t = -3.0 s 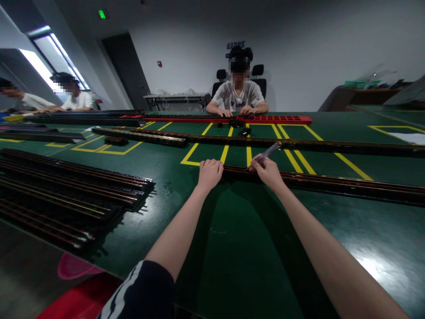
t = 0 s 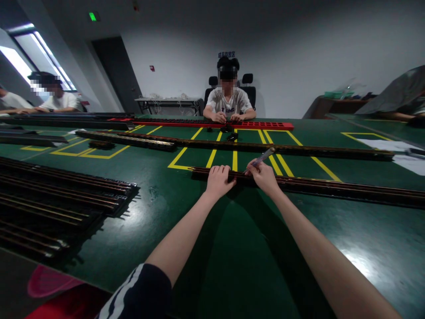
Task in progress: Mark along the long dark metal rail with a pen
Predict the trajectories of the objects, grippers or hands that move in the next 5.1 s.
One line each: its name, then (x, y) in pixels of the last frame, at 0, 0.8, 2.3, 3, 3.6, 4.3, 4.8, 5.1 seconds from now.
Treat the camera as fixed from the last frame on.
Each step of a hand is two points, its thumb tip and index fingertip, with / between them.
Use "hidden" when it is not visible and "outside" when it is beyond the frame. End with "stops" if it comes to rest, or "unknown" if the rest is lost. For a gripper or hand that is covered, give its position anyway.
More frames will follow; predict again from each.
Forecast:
left hand: (236, 178)/(231, 172) (235, 180)/(235, 172) (228, 178)/(234, 172) (227, 178)/(235, 171) (237, 179)/(235, 171) stops

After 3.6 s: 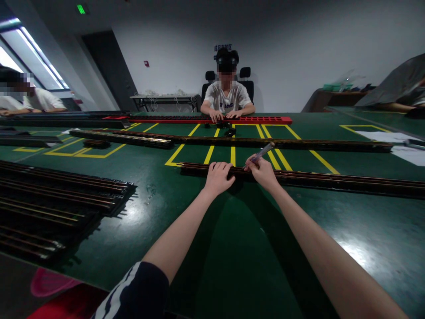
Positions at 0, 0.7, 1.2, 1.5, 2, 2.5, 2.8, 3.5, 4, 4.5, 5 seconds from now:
left hand: (235, 175)/(233, 166) (234, 175)/(232, 167) (235, 173)/(232, 167) (233, 173)/(232, 168) (231, 173)/(234, 167) (228, 174)/(233, 166) (227, 173)/(235, 166) (226, 172)/(232, 166) (228, 173)/(233, 166) (233, 173)/(233, 167) (234, 173)/(234, 167)

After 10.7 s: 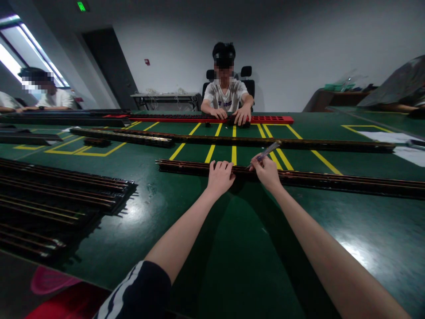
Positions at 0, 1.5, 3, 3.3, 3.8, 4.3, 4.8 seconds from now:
left hand: (233, 173)/(234, 166) (229, 173)/(233, 165) (223, 171)/(231, 165) (225, 170)/(233, 165) (234, 174)/(233, 165) stops

